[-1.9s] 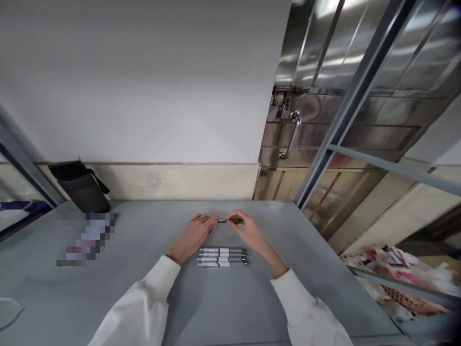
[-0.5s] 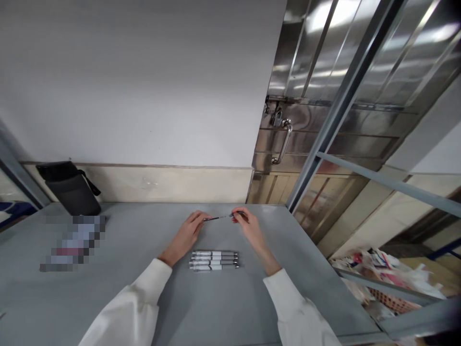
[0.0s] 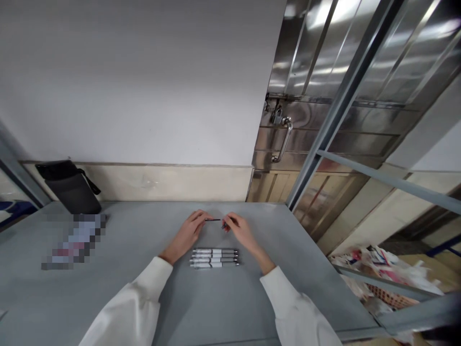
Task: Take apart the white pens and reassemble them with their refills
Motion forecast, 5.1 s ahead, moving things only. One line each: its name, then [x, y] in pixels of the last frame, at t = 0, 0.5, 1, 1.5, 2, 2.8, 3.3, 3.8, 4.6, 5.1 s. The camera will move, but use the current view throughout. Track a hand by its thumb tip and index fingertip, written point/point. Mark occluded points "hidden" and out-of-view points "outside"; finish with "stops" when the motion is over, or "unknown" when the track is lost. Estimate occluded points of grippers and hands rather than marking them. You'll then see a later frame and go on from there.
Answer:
dark pen grip section: [233, 221] [242, 215] [242, 214] [243, 214] [243, 216] [245, 217] [244, 217] [245, 220] stops
black ink refill: [213, 220] [224, 207] [222, 208] [222, 207] [224, 207] [229, 208] [227, 207] [228, 210] [227, 215] [224, 215]
left hand: [206, 222]/[215, 220] [198, 218]/[202, 212] [203, 224]/[210, 220] [204, 225]/[211, 221] [204, 225]/[211, 221] [206, 224]/[212, 221] [204, 226]/[210, 220] [203, 218]/[206, 217] [203, 217]/[207, 222] [204, 218]/[208, 222]
right hand: [225, 216]/[224, 224] [236, 210]/[235, 212] [235, 209]/[235, 208] [236, 209]/[235, 208] [239, 207]/[236, 212] [245, 204]/[242, 215] [241, 207]/[238, 210] [244, 205]/[243, 217] [244, 206]/[245, 223] [239, 207]/[240, 222]

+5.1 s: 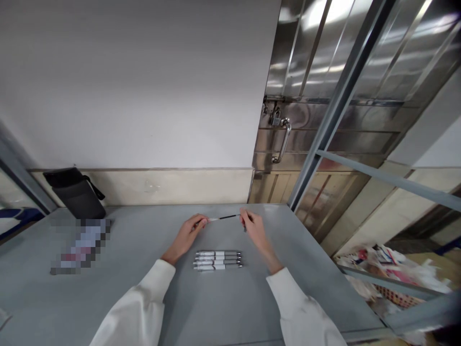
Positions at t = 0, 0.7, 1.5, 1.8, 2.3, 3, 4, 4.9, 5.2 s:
dark pen grip section: [245, 224] [239, 221] [242, 213] [242, 213] [230, 220] [229, 223] stops
black ink refill: [225, 217] [217, 220] [216, 218] [216, 218] [216, 221] hidden hidden hidden hidden
left hand: [206, 220]/[210, 224] [210, 223]/[214, 220] [208, 221]/[212, 219] [209, 221]/[212, 219] [211, 223]/[215, 222] [214, 226]/[218, 223] stops
right hand: [240, 209]/[241, 224] [230, 216]/[229, 223] [242, 211]/[238, 211] [240, 211]/[236, 212] [227, 220]/[225, 219] stops

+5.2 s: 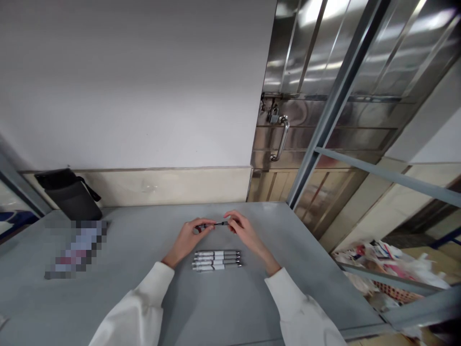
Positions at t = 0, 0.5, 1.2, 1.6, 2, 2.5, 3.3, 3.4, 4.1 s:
dark pen barrel: [204, 227] [203, 226] [202, 225] [203, 217] [216, 222] [247, 212] [251, 215] stops
dark pen grip section: [225, 223] [223, 221] [222, 222] [211, 238] [200, 248] [239, 230] stops
left hand: [213, 227]/[217, 223] [212, 225]/[215, 222] [211, 226]/[214, 222] [205, 215]/[210, 220] [218, 227]/[217, 234] [201, 213]/[208, 220] [199, 214]/[206, 220] [200, 215]/[206, 221] [203, 218]/[209, 224]
right hand: [229, 219]/[224, 219] [228, 218]/[224, 218] [227, 219]/[224, 218] [220, 227]/[215, 221] [219, 221]/[217, 224] [252, 203]/[250, 206] [260, 202]/[255, 211] [260, 202]/[256, 210] [259, 202]/[257, 207]

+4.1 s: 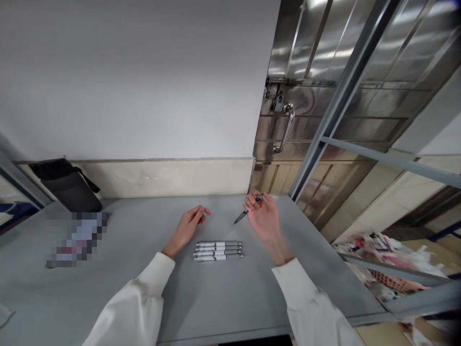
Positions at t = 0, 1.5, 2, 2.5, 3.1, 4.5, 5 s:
dark pen barrel: [254, 204] [254, 203] [255, 203] [245, 200] [212, 215] [209, 239] [208, 237]
dark pen grip section: [240, 217] [239, 216] [240, 215] [241, 218] [229, 219] [230, 238] [228, 238]
left hand: [204, 209]/[210, 215] [206, 210]/[211, 217] [207, 210]/[212, 217] [209, 211]/[213, 212] [213, 216]/[213, 213] [204, 238]/[203, 239] [202, 221]/[207, 222]
right hand: [262, 192]/[260, 197] [264, 192]/[260, 197] [266, 193]/[261, 195] [248, 197]/[246, 197] [227, 212]/[223, 214] [223, 232]/[224, 238] [225, 224]/[222, 231]

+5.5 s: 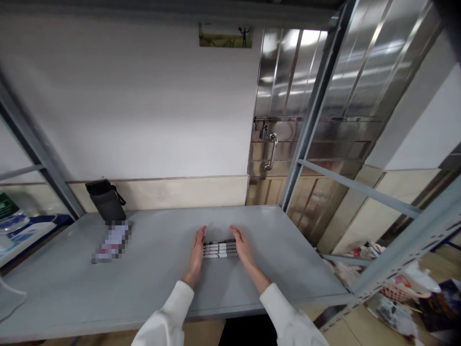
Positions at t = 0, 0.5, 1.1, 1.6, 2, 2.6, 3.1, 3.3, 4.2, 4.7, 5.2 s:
dark pen barrel: [212, 242] [211, 240] [215, 224] stops
dark pen grip section: [229, 241] [227, 239] [226, 223] stops
white pen with gray grip: [220, 245] [219, 243] [220, 226] stops
white pen with gray grip: [220, 249] [219, 246] [220, 229] stops
white pen with gray grip: [220, 252] [219, 250] [220, 232] stops
white pen with gray grip: [220, 256] [219, 253] [220, 234] stops
left hand: [202, 233]/[207, 228] [201, 231]/[207, 225] [206, 215]/[211, 213] [205, 215]/[209, 213] [207, 217]/[210, 215] [197, 228]/[199, 233] [202, 232]/[202, 239] stops
right hand: [235, 230]/[229, 228] [233, 228]/[228, 225] [229, 215]/[225, 214] [231, 216]/[227, 214] [234, 217]/[230, 214] [245, 225]/[242, 227] [243, 231]/[241, 234] stops

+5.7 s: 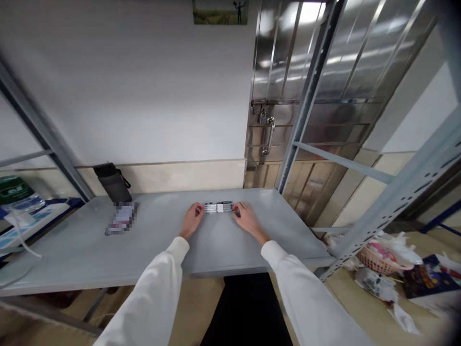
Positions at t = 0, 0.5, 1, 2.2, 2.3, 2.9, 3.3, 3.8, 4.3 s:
white pen with gray grip: [218, 211] [219, 212] [219, 210] [221, 198] stops
left hand: [203, 210]/[204, 209] [206, 213]/[209, 212] [209, 213]/[213, 211] [215, 197]/[216, 205] [215, 197]/[217, 203] [214, 198]/[217, 203] [214, 198]/[217, 204] [214, 198]/[216, 204] [213, 196]/[212, 204]
right hand: [237, 213]/[234, 210] [232, 212]/[232, 212] [232, 210]/[231, 209] [227, 198]/[224, 201] [227, 198]/[224, 199] [228, 197]/[226, 199] [227, 198]/[226, 199] [227, 197]/[225, 199] [230, 193]/[227, 194]

